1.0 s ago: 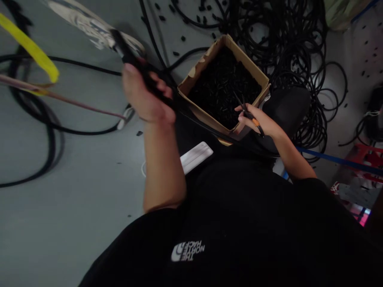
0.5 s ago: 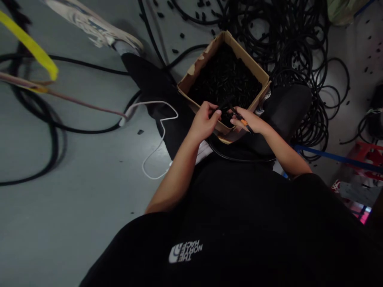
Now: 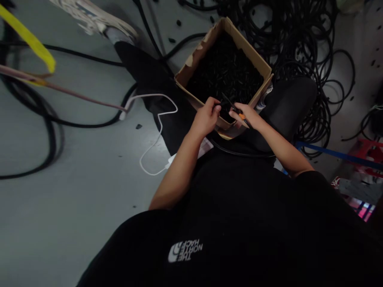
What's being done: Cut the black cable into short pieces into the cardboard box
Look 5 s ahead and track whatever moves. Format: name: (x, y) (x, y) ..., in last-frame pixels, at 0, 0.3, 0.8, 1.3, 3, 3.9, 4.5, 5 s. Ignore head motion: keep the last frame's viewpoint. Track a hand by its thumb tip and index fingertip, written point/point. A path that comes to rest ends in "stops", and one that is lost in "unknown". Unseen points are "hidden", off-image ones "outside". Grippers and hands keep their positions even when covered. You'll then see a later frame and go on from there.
black cable: (215, 144) (215, 146) (214, 138) (220, 140) (226, 139) (226, 138) (216, 144) (220, 145)
black and orange scissors: (235, 109) (236, 112) (238, 113) hidden (240, 109) (242, 108) (243, 113) (244, 113)
left hand: (222, 107)/(219, 107) (225, 108)/(220, 113) (223, 101)/(217, 105) (232, 103)/(221, 105) (232, 105)/(217, 106) (233, 102)/(223, 106) (230, 111)/(222, 114) (234, 110)/(222, 114)

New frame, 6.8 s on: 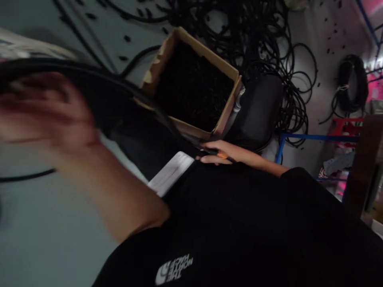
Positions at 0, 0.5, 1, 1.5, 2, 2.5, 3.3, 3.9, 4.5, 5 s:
black cable: hidden hidden (185, 152) (195, 160) (197, 161) (194, 160) (188, 152) (186, 145) (199, 152) (200, 154)
black and orange scissors: (211, 151) (208, 139) (214, 115) (213, 116) (209, 115) (211, 117) (214, 110) (208, 129) (208, 118) (212, 112)
right hand: (192, 168)/(195, 160) (193, 147)/(191, 139) (206, 122)/(208, 116) (199, 122)/(206, 118) (203, 122)/(209, 121) (209, 123)/(207, 119) (204, 119)/(206, 116) (201, 136)/(202, 133) (200, 124)/(206, 123) (198, 117)/(210, 118)

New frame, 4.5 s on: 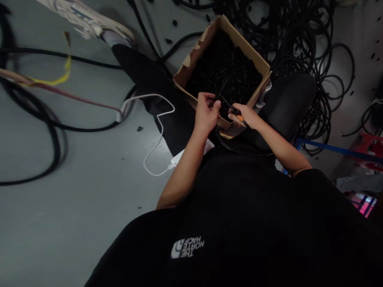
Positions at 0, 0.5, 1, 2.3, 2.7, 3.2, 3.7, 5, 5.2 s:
black cable: (220, 140) (220, 143) (216, 142) (217, 146) (216, 145) (214, 134) (213, 124) (225, 142) (224, 141)
black and orange scissors: (233, 110) (238, 105) (238, 106) (237, 110) (237, 110) (239, 110) (230, 128) (236, 109) (237, 106)
left hand: (223, 96)/(218, 96) (227, 102)/(220, 103) (226, 105)/(222, 108) (231, 104)/(225, 110) (231, 109)/(225, 113) (217, 90)/(217, 93) (191, 70)/(193, 81) (235, 106)/(226, 107) (232, 102)/(224, 105)
right hand: (225, 114)/(231, 115) (225, 108)/(235, 110) (230, 111)/(234, 110) (229, 114)/(231, 109) (234, 114)/(232, 110) (229, 112)/(232, 110) (220, 134)/(226, 131) unknown

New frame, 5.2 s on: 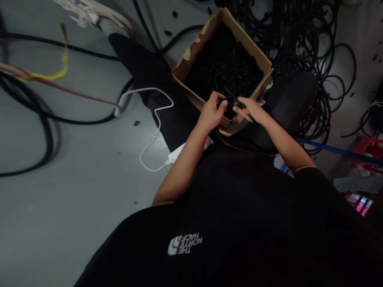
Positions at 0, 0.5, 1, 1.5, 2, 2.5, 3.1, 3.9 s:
black cable: (223, 139) (221, 139) (216, 140) (217, 135) (226, 136) (221, 138) (217, 139) (225, 114)
black and orange scissors: (238, 103) (238, 106) (239, 107) (240, 107) (239, 106) (239, 104) (240, 108) (240, 114)
left hand: (232, 99)/(224, 102) (233, 92)/(221, 99) (226, 88)/(220, 100) (226, 92)/(222, 102) (232, 95)/(221, 100) (236, 93)/(222, 99) (232, 102)/(220, 107) (214, 85)/(209, 90)
right hand: (229, 109)/(235, 109) (234, 109)/(232, 106) (235, 111)/(233, 107) (232, 113)/(231, 109) (228, 110)/(233, 112) (232, 109)/(233, 108) (234, 113)/(233, 110) (228, 119)/(234, 122)

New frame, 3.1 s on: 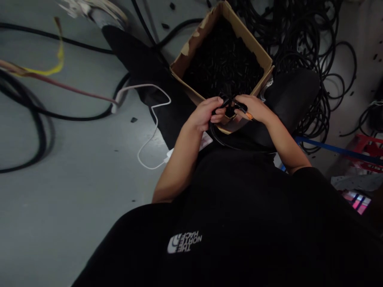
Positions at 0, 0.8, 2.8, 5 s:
black cable: (217, 137) (224, 111) (219, 141) hidden
black and orange scissors: (240, 106) (240, 112) (242, 108) (297, 146)
left hand: (232, 99)/(220, 105) (214, 81)/(208, 86) (235, 96)/(225, 104) unknown
right hand: (234, 111)/(233, 107) (228, 117)/(234, 120) (235, 109)/(234, 105) (302, 137)/(301, 140)

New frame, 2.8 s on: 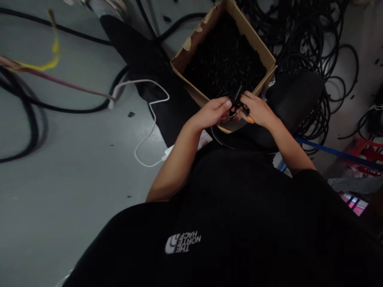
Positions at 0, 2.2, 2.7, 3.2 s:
black cable: (219, 140) hidden hidden (223, 127)
black and orange scissors: (244, 108) (297, 148) (279, 141) (264, 140)
right hand: (236, 109)/(235, 105) (302, 140)/(301, 142) (283, 134)/(283, 136) (264, 131)/(265, 135)

